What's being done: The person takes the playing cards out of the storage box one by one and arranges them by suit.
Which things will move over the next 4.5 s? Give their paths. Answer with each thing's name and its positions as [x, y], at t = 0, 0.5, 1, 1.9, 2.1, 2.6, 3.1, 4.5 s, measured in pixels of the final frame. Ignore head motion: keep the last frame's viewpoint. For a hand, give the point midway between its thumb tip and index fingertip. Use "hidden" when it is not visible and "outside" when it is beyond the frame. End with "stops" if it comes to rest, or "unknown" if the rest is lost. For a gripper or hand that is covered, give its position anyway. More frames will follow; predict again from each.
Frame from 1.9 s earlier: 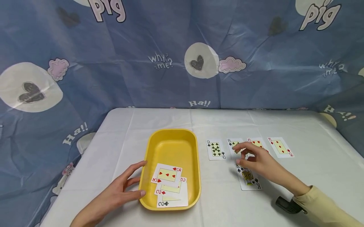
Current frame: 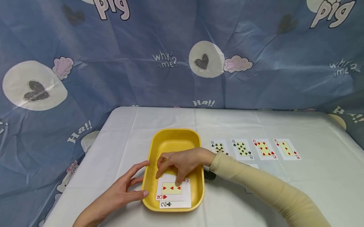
three of hearts playing card: [172, 188] [165, 170] [164, 146] [183, 137] [194, 137] [220, 135] [251, 140] [281, 176]
right hand: [163, 182] [161, 163] [161, 138] [185, 129] [195, 128] [221, 126] [250, 131] [276, 169]

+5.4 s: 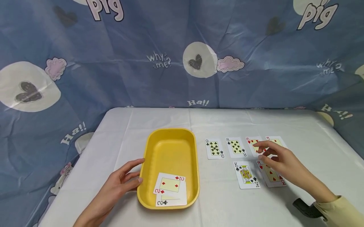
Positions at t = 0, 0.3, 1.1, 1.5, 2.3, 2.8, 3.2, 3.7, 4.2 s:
two of diamonds playing card: [169, 185] [169, 185] [169, 185] [169, 187] [163, 166] [164, 146] [178, 137] [222, 135] [263, 140]
right hand: [252, 152] [227, 153] [160, 179] [160, 184] [154, 160] [160, 138] [176, 127] [219, 126] [257, 130]

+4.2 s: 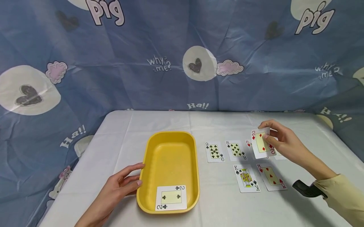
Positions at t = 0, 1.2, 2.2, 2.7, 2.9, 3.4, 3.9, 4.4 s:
two of diamonds playing card: [263, 143] [297, 174] [296, 178] stops
two of clubs playing card: [171, 197] [171, 197] [171, 197] [171, 197] [171, 197] [171, 197] [169, 198] [162, 178]
right hand: [257, 133] [285, 167] [245, 152] [200, 161] [182, 170] [158, 189] [160, 193] [156, 171]

